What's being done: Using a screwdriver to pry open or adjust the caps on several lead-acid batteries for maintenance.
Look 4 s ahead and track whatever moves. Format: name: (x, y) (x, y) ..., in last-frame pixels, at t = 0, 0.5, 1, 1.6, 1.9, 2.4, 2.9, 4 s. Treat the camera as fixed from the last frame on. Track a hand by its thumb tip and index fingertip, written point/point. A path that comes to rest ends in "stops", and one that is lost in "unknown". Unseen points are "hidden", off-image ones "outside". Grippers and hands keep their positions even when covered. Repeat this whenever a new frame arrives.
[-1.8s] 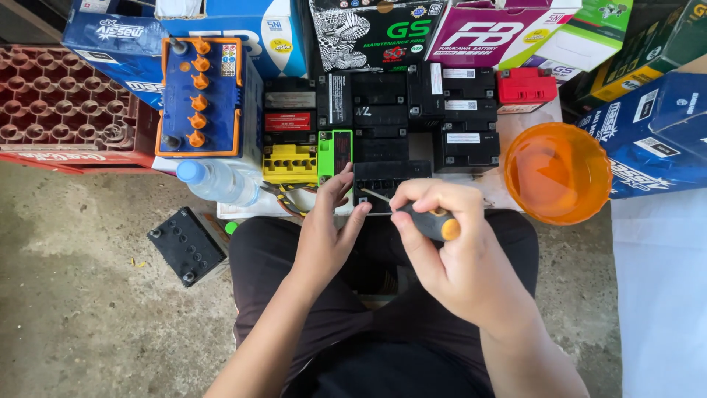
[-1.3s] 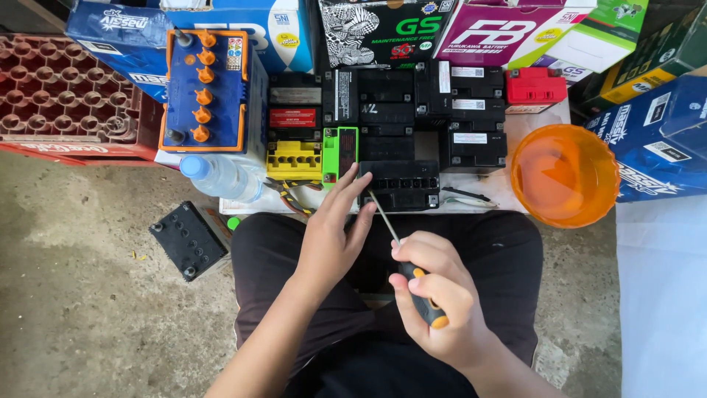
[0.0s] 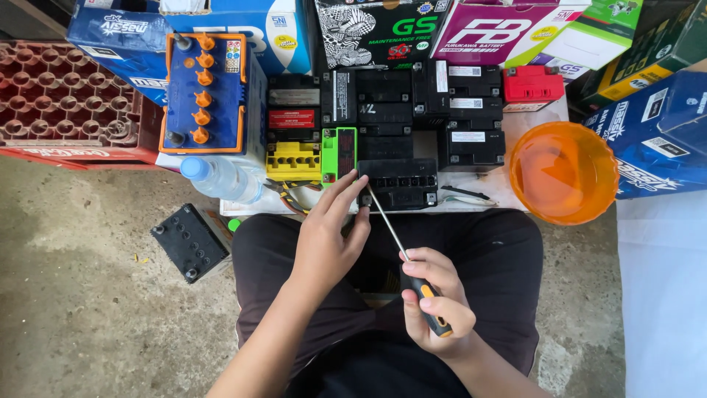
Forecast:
black and orange screwdriver: (411, 266) (418, 263) (427, 271) (535, 307) (492, 275) (447, 276) (450, 262) (474, 208)
left hand: (365, 215)/(364, 178) (365, 207)/(364, 181) (364, 205)/(367, 182) (384, 234)/(391, 224) (409, 254)/(414, 215) (417, 265)/(416, 203) (422, 267)/(409, 205) (355, 226)/(366, 194)
right hand: (400, 292)/(433, 301) (413, 288)/(446, 296) (424, 297)/(459, 306) (569, 306)/(608, 304) (464, 254)/(482, 231) (434, 271)/(430, 252) (437, 257)/(438, 240) (432, 195)/(434, 188)

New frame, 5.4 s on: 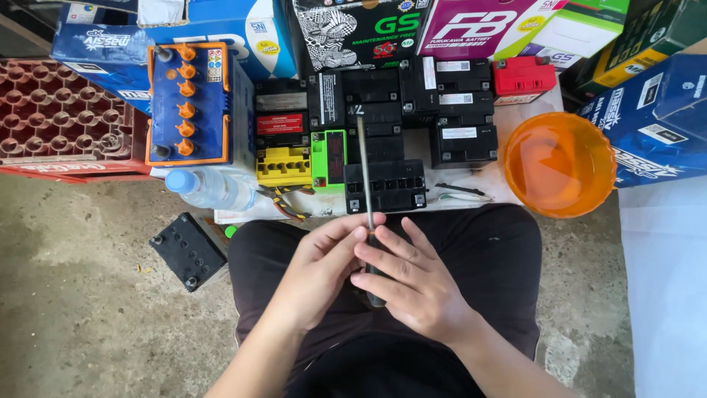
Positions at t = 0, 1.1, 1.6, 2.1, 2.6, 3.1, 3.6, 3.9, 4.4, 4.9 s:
black and orange screwdriver: (370, 221) (326, 145) stops
clear syringe with needle: hidden hidden hidden (495, 189) (502, 260) (441, 269) (483, 184) (487, 154) (484, 145) (473, 145)
left hand: (360, 236)/(380, 220) (332, 160)/(324, 149) (333, 155)/(325, 145) (324, 176)/(309, 156) (443, 283)/(446, 255) (434, 272)/(442, 257) (389, 245)/(387, 220) (360, 240)/(357, 219) (345, 229)/(343, 214) (353, 232)/(352, 217)
right hand: (372, 279)/(355, 274) (463, 179)/(461, 178) (462, 181)/(463, 177) (485, 179)/(488, 168) (484, 262)/(514, 263) (423, 273)/(448, 266) (476, 196)/(491, 185) (487, 166)/(494, 155) (481, 152)/(487, 142) (481, 152)/(477, 145)

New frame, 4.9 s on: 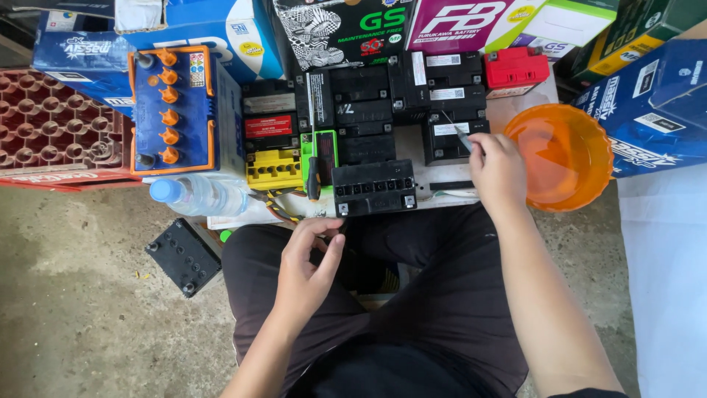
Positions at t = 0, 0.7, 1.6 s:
left hand: (343, 235)/(341, 220) (334, 238)/(333, 223) (379, 283)/(384, 268)
right hand: (474, 148)/(470, 141) (466, 168)/(481, 151) (454, 201)/(455, 192)

